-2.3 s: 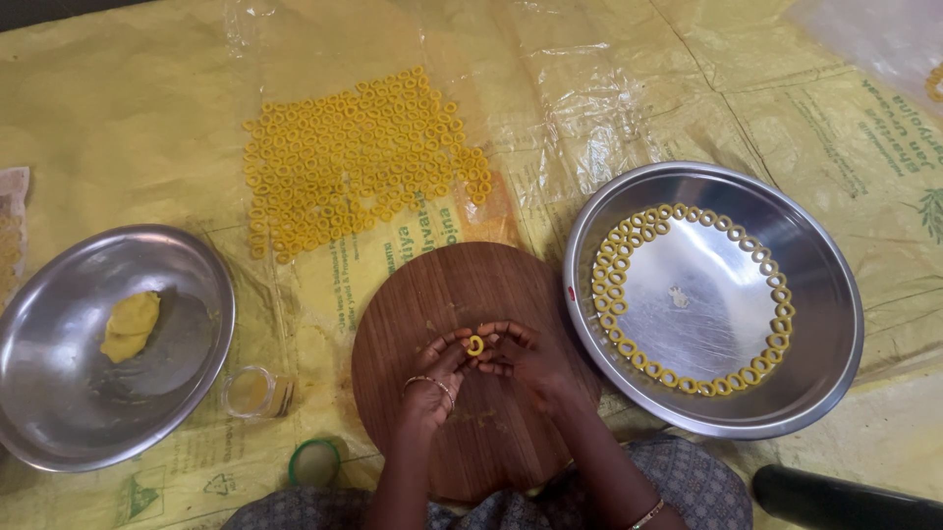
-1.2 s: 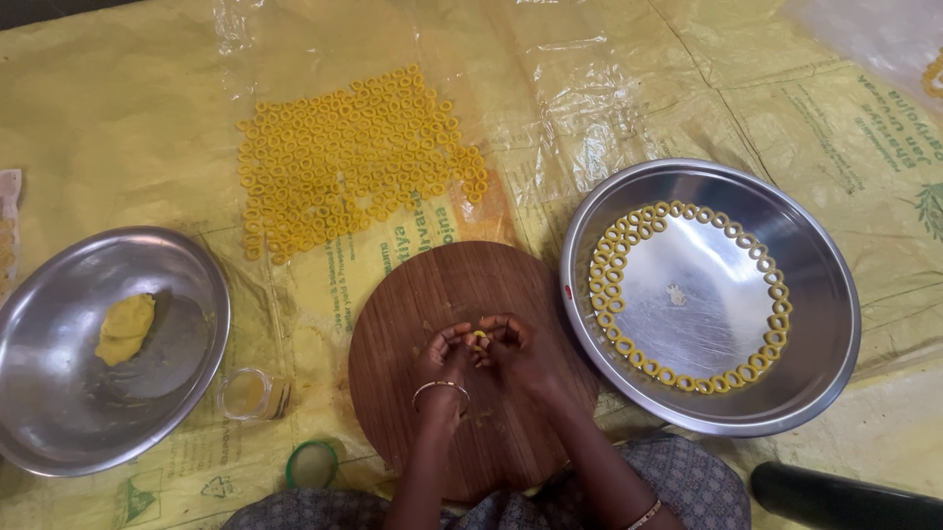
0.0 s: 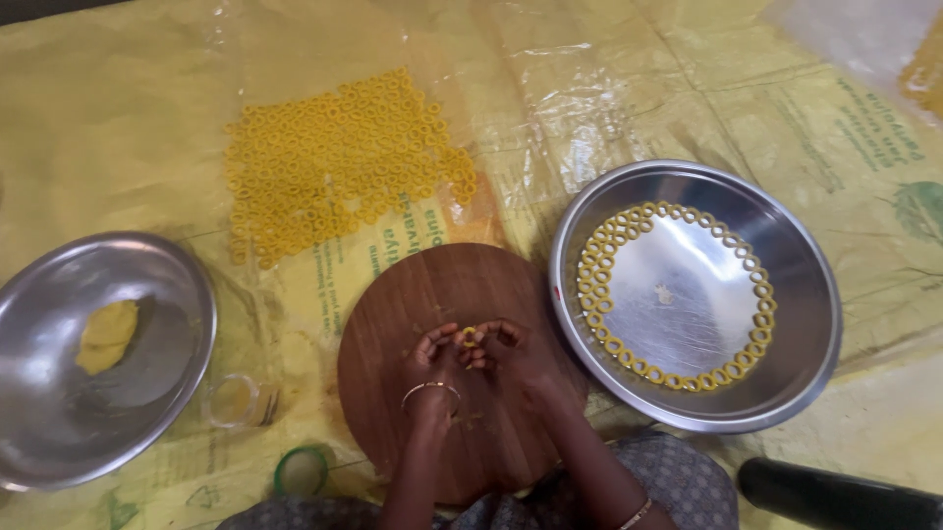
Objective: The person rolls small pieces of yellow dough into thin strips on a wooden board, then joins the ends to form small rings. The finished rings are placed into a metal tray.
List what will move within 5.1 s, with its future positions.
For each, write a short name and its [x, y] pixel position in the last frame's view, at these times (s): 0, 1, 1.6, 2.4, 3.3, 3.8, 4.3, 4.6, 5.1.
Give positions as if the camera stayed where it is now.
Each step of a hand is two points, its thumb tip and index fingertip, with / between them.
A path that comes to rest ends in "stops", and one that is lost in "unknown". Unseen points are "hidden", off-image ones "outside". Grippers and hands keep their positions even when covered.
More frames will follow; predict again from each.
small yellow dough ring: [470, 337] [638, 326] [634, 326] [620, 320] stops
yellow dough strip: hidden [517, 346] [517, 346] [501, 357] [476, 361] [471, 358] [466, 328] [490, 353] [474, 336]
left hand: [458, 338]/[455, 330] [480, 402]/[466, 385] [481, 405]/[467, 378] [477, 412]/[463, 373] [445, 399]/[425, 358] [451, 408]/[428, 351] [444, 415]/[433, 343] [460, 397]/[436, 345] [459, 376]/[438, 345]
right hand: [482, 337]/[475, 335] [643, 323]/[646, 317] [646, 321]/[645, 319] [512, 365]/[501, 345] [474, 396]/[469, 349] [467, 392]/[465, 348] [455, 341]/[452, 298] [479, 399]/[476, 352] [467, 350]/[468, 306]

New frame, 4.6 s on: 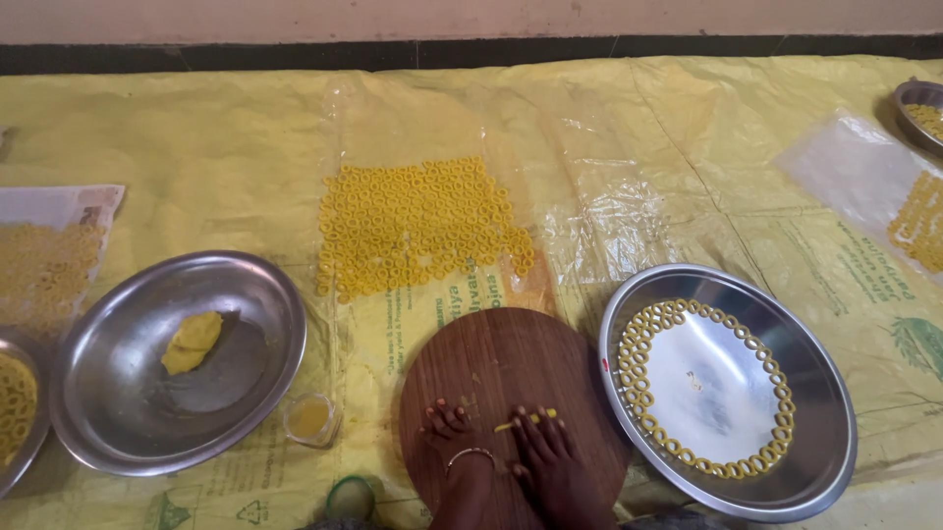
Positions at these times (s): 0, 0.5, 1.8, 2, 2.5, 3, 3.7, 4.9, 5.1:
yellow dough strip: [519, 423] [502, 404] [501, 408] [504, 421] [501, 406] [513, 417] [512, 416] [526, 427] [518, 413]
left hand: [475, 467]/[456, 410] [473, 445]/[456, 411] [460, 483]/[446, 423] [461, 494]/[448, 419] stops
right hand: [514, 465]/[517, 417] [503, 415]/[510, 373] [505, 420]/[511, 376] [512, 446]/[518, 400] [506, 419]/[514, 376] [520, 447]/[526, 402] [525, 445]/[528, 401] [536, 473]/[545, 423] [530, 436]/[540, 392]

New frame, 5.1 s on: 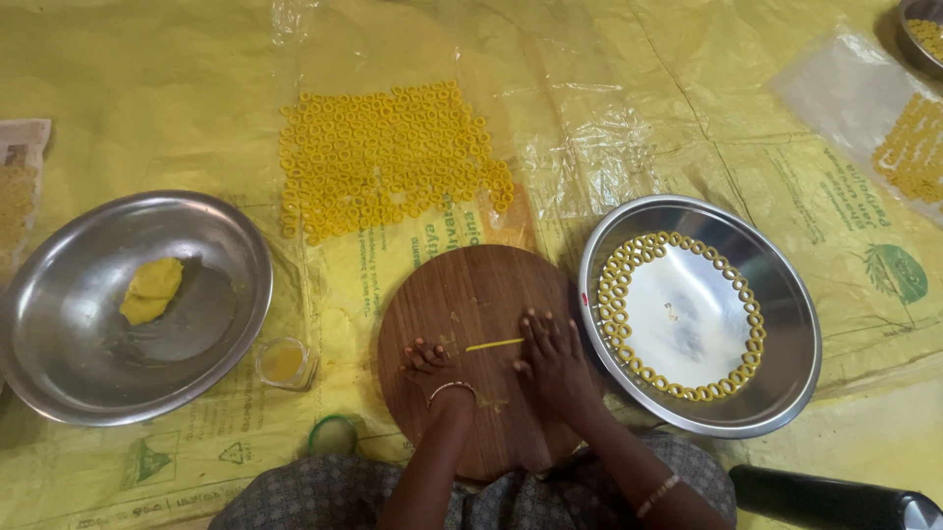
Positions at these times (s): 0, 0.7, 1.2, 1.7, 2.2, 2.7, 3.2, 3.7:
yellow dough strip: [507, 343] [516, 330] [498, 339] [513, 330] [519, 325] stops
left hand: [458, 415]/[436, 353] [457, 393]/[437, 346] [457, 356]/[460, 334] [477, 342]/[471, 339] [491, 324]/[488, 331] [488, 333]/[486, 330] [489, 331]/[487, 330] [496, 331]/[491, 333]
right hand: [518, 363]/[528, 321] [555, 331]/[544, 323] [528, 316]/[518, 313] [512, 359]/[507, 345] [501, 354]/[498, 344] [513, 345]/[509, 342] [509, 340]/[508, 331] [506, 340]/[500, 335]

